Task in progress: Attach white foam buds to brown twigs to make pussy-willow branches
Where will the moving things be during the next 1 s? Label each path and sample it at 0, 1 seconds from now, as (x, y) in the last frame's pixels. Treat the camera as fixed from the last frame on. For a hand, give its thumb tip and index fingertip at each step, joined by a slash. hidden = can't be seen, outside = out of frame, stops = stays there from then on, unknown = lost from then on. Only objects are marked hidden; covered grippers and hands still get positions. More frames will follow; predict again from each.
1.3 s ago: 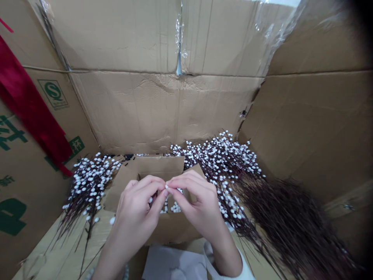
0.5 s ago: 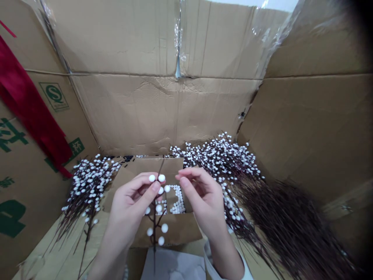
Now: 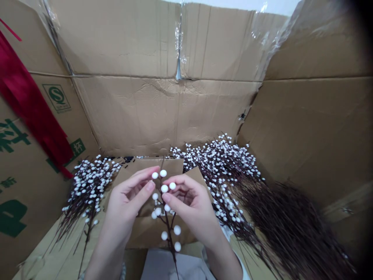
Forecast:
twig with white foam buds: (166, 210) (304, 265)
left hand: (156, 179)/(156, 169) (146, 186)/(128, 173)
right hand: (160, 196)/(162, 189) (305, 224)/(301, 216)

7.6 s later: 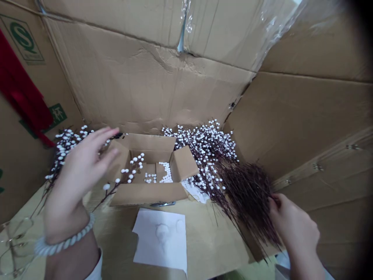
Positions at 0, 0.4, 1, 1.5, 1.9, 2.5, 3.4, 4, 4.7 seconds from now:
twig with white foam buds: (121, 179) (130, 172) (119, 171) (115, 175) (120, 191) stops
bare brown twig: hidden hidden hidden hidden (230, 172) (184, 151) (129, 114) (133, 126) (141, 118)
small round white pad: (181, 226) (181, 226) (181, 226) (181, 226) (181, 226) (181, 226) (181, 226) (182, 225) (193, 215)
left hand: (114, 146)/(117, 137) (134, 165)/(134, 160) (125, 162)/(126, 141) (110, 166)/(111, 157) (116, 160)/(112, 145) (187, 207)/(185, 210) (142, 162)/(146, 164) (142, 163)/(146, 165) (150, 167)/(150, 165)
right hand: (270, 197)/(269, 198) (274, 204)/(275, 204) (277, 211)/(277, 212) (272, 212)/(270, 211) (236, 204)/(235, 197) (184, 206)/(184, 201) (189, 221)/(196, 231) (186, 228)/(181, 224) (196, 217)/(199, 219)

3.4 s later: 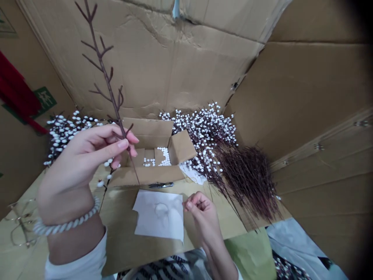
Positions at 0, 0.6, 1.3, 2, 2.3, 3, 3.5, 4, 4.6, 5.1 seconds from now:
bare brown twig: (110, 87) (117, 102) (127, 93) (128, 102) (127, 109) (144, 92) (158, 99) (151, 96) (168, 96) (182, 107)
small round white pad: (178, 205) (179, 204) (189, 194) (171, 134) (176, 135) (183, 124) (181, 120) (182, 119) (180, 118) (180, 121)
left hand: (132, 142)/(136, 144) (132, 144)/(136, 146) (141, 148)/(141, 146) (144, 147)/(144, 145) (146, 136)/(139, 122) (150, 124)/(161, 133) (147, 127)/(152, 128) (148, 118)/(156, 125) (162, 122)/(163, 132) (164, 132)/(166, 144)
right hand: (184, 200)/(191, 208) (183, 207)/(178, 203) (191, 195)/(194, 197) (173, 134)/(174, 133) (177, 131)/(177, 135) (184, 121)/(185, 124) (183, 114)/(183, 121) (185, 113)/(184, 120) (181, 114)/(181, 121) (182, 116)/(181, 122)

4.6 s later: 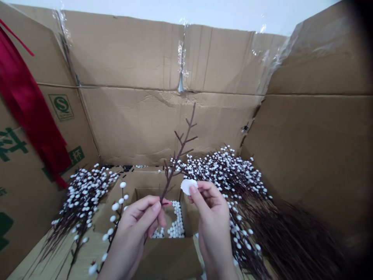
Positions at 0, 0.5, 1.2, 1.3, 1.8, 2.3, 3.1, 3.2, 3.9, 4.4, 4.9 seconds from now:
bare brown twig: (175, 165) (190, 172) (195, 177) (195, 177) (189, 170) (199, 179) (199, 188) (199, 188) (198, 187) (194, 183) (196, 190)
small round white pad: (189, 187) (190, 191) (208, 187) (210, 187) (215, 188) (214, 186) (228, 184) (227, 184) (230, 185) (237, 184) (243, 184)
left hand: (167, 199)/(170, 205) (171, 207)/(173, 220) (172, 207)/(169, 230) (172, 208)/(170, 227) (169, 206)/(168, 223) (172, 208)/(171, 226) (171, 212)/(169, 228) (172, 212)/(168, 230) (173, 212)/(167, 229) (169, 209)/(163, 228) (171, 213)/(169, 224)
right hand: (189, 184)/(191, 188) (190, 187)/(190, 192) (210, 184)/(211, 189) (212, 185)/(212, 189) (218, 185)/(219, 190) (217, 185)/(216, 189) (230, 183)/(232, 187) (230, 183)/(232, 186) (234, 184)/(234, 188) (240, 184)/(242, 189) (246, 183)/(247, 188)

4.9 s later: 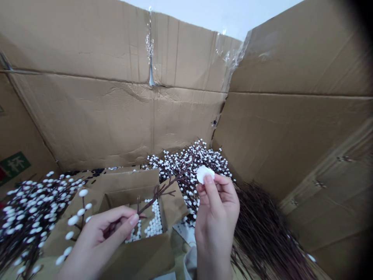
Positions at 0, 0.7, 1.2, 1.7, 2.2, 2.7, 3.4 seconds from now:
small round white pad: (205, 174) (205, 174) (211, 175) (206, 181) (212, 183) (212, 167) (210, 170)
left hand: (138, 216)/(138, 227) (139, 215)/(138, 230) (140, 216)/(134, 236) (139, 213)/(132, 235) (138, 213)/(132, 232) (138, 219)/(132, 238) (140, 219)/(138, 229)
right hand: (207, 173)/(209, 177) (208, 174)/(209, 179) (215, 173)/(214, 179) (211, 174)/(208, 184) (220, 177)/(217, 185) (215, 170)/(216, 173) (213, 172)/(215, 175)

